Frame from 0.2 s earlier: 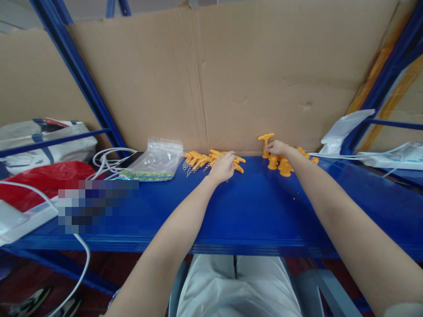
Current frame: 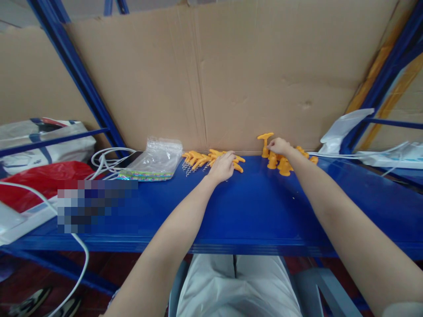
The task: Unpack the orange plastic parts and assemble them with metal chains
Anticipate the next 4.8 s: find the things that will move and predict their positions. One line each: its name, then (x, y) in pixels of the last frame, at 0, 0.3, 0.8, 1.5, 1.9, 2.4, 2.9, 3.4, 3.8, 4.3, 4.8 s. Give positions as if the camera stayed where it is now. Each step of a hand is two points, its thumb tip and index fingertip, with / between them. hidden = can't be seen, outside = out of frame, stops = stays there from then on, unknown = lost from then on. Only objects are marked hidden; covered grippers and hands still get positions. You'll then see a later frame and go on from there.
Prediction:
orange bell-shaped plastic base: hidden hidden hidden (278, 128) (269, 147) (259, 168) (256, 167) (257, 167) (257, 167) (256, 166) (257, 162)
orange T-handle with metal spiral: hidden hidden hidden hidden hidden (227, 163) (230, 163) (234, 162) (233, 161) stops
left hand: (231, 164)/(237, 161) (233, 170)/(239, 167) (232, 170)/(238, 168) (231, 161)/(236, 150) (231, 155)/(233, 142) (228, 157)/(226, 153) (228, 156)/(231, 151) (229, 163)/(232, 160) (226, 161)/(227, 159) (228, 161)/(229, 158) (232, 157)/(236, 160)
right hand: (268, 147)/(266, 149) (270, 149)/(268, 152) (269, 145)/(267, 148) (269, 132)/(266, 132) unknown

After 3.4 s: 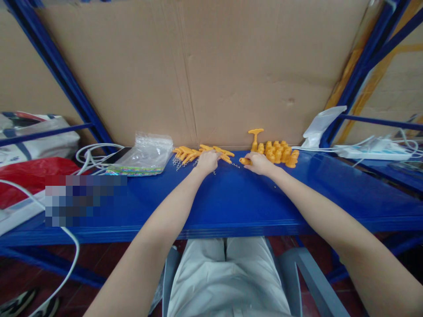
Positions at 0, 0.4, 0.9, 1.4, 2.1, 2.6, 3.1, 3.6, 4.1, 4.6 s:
left hand: (218, 158)/(221, 155) (216, 156)/(216, 154) (217, 156)/(218, 153) (221, 152)/(225, 155) (226, 162)/(224, 147) (224, 161)/(222, 148) stops
right hand: (244, 165)/(243, 161) (244, 164)/(241, 160) (242, 162)/(239, 158) (243, 159)/(239, 155) (242, 160)/(238, 154) (243, 159)/(243, 152) (244, 148)/(246, 154) (241, 153)/(246, 157) (241, 150)/(247, 159) (242, 157)/(244, 153)

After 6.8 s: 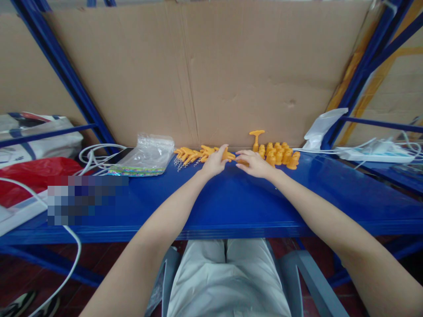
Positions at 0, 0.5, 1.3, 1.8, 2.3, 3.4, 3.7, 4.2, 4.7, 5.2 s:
orange bell-shaped plastic base: (241, 160) (238, 160) (248, 147) stops
orange T-handle with metal spiral: (228, 156) (242, 142) (250, 135) stops
orange bell-shaped plastic base: hidden hidden hidden hidden hidden hidden hidden (262, 145) (244, 166) (244, 165)
left hand: (225, 160)/(227, 146) (222, 156)/(228, 142) (220, 158)/(226, 147) (221, 159)/(227, 148) (221, 159)/(227, 148) (220, 166)/(226, 162) (218, 164)/(224, 164) (219, 160)/(225, 160) (227, 164)/(229, 165) (222, 166)/(230, 165)
right hand: (235, 164)/(232, 161) (241, 150)/(235, 148) (248, 139)/(245, 140) stops

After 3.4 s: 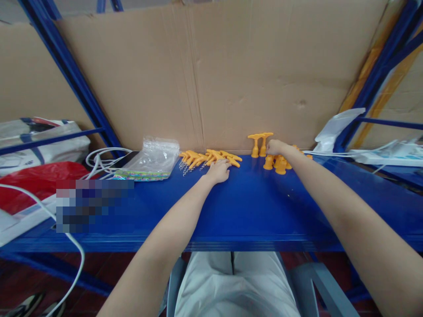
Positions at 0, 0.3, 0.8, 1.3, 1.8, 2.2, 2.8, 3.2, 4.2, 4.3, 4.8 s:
orange bell-shaped plastic base: hidden hidden (271, 148) (252, 170) (252, 168) (254, 167) (255, 165) (254, 163) (249, 161) stops
left hand: (227, 170)/(232, 166) (225, 168)/(231, 167) (226, 164)/(232, 164) (234, 167)/(236, 168) (229, 170)/(237, 169) (231, 169)/(233, 168) (228, 164)/(228, 162) (228, 164)/(229, 162) (231, 163)/(231, 160) stops

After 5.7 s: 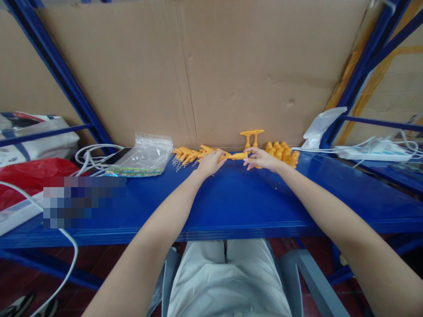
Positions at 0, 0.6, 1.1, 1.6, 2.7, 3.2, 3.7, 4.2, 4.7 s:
orange T-handle with metal spiral: (225, 156) (225, 156) (225, 156) (225, 156) (225, 156) (225, 156) (226, 156) (228, 158) (244, 143)
left hand: (224, 159)/(224, 156) (225, 159)/(225, 156) (225, 159)/(225, 156) (225, 159)/(225, 156) (225, 159)/(224, 156) (224, 159)/(224, 156) (224, 159)/(225, 156) (228, 161)/(230, 157) (226, 157)/(231, 145)
right hand: (242, 159)/(242, 153) (241, 156)/(242, 157) (239, 154)/(245, 160) (241, 152)/(244, 160) (240, 158)/(242, 159) (241, 160)/(241, 157) (240, 159)/(238, 151) (236, 167)/(229, 165) (242, 156)/(234, 150)

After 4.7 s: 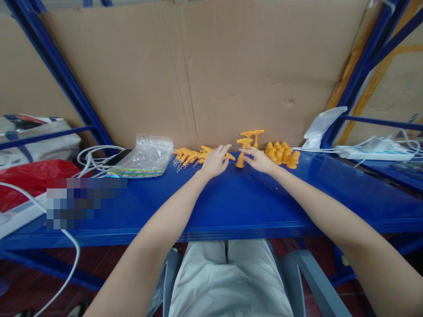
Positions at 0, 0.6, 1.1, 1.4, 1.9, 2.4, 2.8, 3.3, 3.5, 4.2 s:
orange bell-shaped plastic base: (241, 161) (243, 162) (244, 149) (240, 147) (238, 147) (236, 148) (237, 149) (240, 149) stops
orange T-handle with metal spiral: (245, 144) (245, 144) (244, 133) (242, 132) (241, 133) (238, 134) (240, 135) (242, 135) stops
left hand: (226, 157)/(231, 146) (220, 164)/(224, 164) stops
right hand: (242, 156)/(235, 150) (243, 156)/(236, 153) (243, 143)/(237, 143) (242, 144)/(235, 140) (241, 142)/(235, 139) (239, 143)/(234, 141) (240, 145)/(235, 142) (241, 145)/(238, 141) stops

